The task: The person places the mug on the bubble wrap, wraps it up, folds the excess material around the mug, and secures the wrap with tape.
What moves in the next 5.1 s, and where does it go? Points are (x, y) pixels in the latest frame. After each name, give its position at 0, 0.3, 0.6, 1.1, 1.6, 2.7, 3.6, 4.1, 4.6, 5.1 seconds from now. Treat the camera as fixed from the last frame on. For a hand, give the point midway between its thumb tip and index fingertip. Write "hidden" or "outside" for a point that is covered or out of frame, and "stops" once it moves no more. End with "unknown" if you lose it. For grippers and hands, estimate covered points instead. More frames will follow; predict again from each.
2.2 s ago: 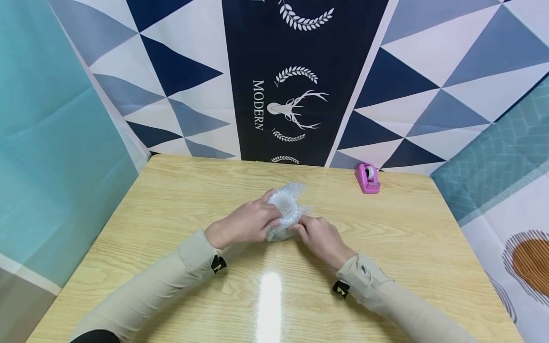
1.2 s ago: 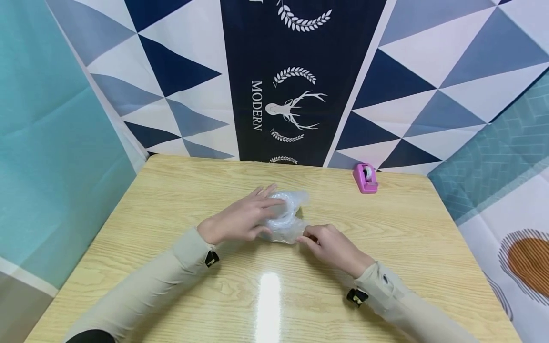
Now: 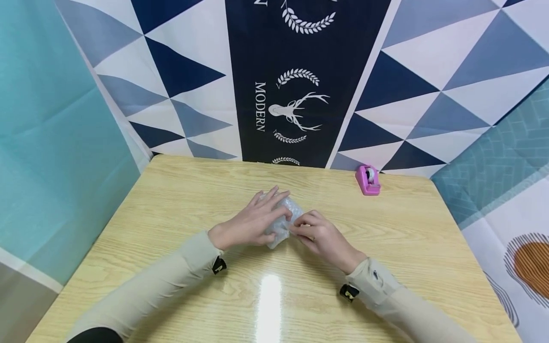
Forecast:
left hand: (292, 228) (292, 229) (294, 230) (299, 227) (305, 225) (302, 227) (299, 230) stops
right hand: (301, 233) (297, 233) (295, 231) (300, 228) (302, 223) (387, 182) (385, 185) (381, 183) stops

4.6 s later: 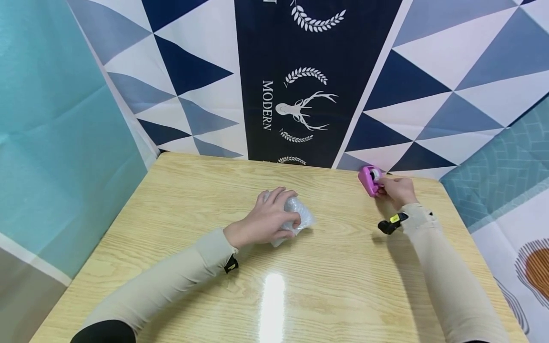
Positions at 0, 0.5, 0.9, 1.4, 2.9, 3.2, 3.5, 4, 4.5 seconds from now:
right hand: (388, 182) (388, 183) (392, 183) (395, 187) (386, 210) unknown

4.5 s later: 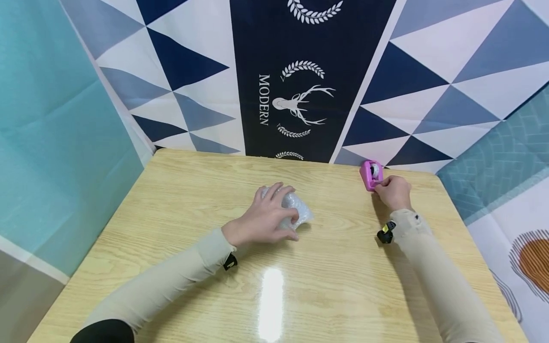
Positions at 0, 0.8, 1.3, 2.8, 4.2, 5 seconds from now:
right hand: (387, 189) (376, 182) (312, 219) (301, 224) (311, 218) (314, 222)

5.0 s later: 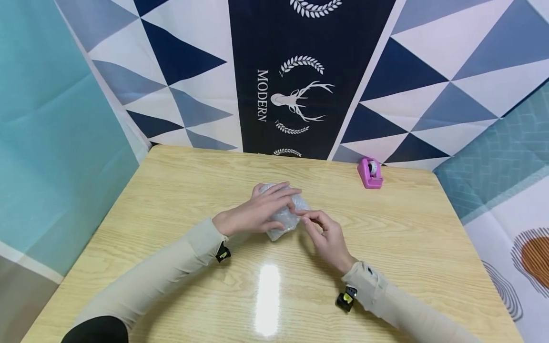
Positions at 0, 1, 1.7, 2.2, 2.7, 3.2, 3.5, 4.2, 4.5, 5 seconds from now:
left hand: (298, 221) (296, 221) (297, 225) (305, 215) (291, 196) (283, 194) (277, 191) (288, 201) (282, 188) (286, 202)
right hand: (312, 220) (307, 207) (306, 200) (304, 201) (304, 202) (308, 210) (305, 218) (322, 208) (318, 205) (307, 214)

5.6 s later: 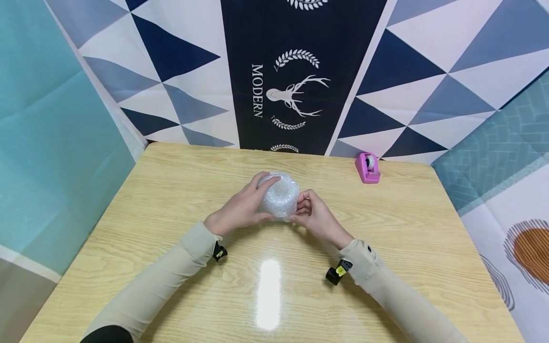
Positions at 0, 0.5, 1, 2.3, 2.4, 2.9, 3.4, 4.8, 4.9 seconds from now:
left hand: (286, 198) (277, 193) (286, 194) (296, 211) stops
right hand: (303, 212) (301, 200) (302, 202) (324, 188) (336, 181) (388, 174) (383, 174) (389, 164) (387, 164)

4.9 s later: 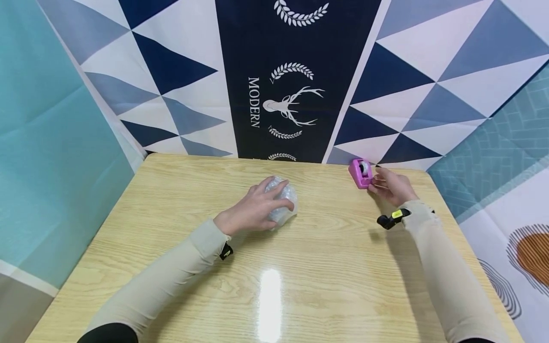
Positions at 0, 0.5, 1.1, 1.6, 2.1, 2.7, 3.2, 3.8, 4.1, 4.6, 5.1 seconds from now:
right hand: (383, 171) (380, 177) (384, 173) (383, 183) (384, 189) (346, 199) (288, 231) (285, 227) (286, 227) (297, 225) (297, 218)

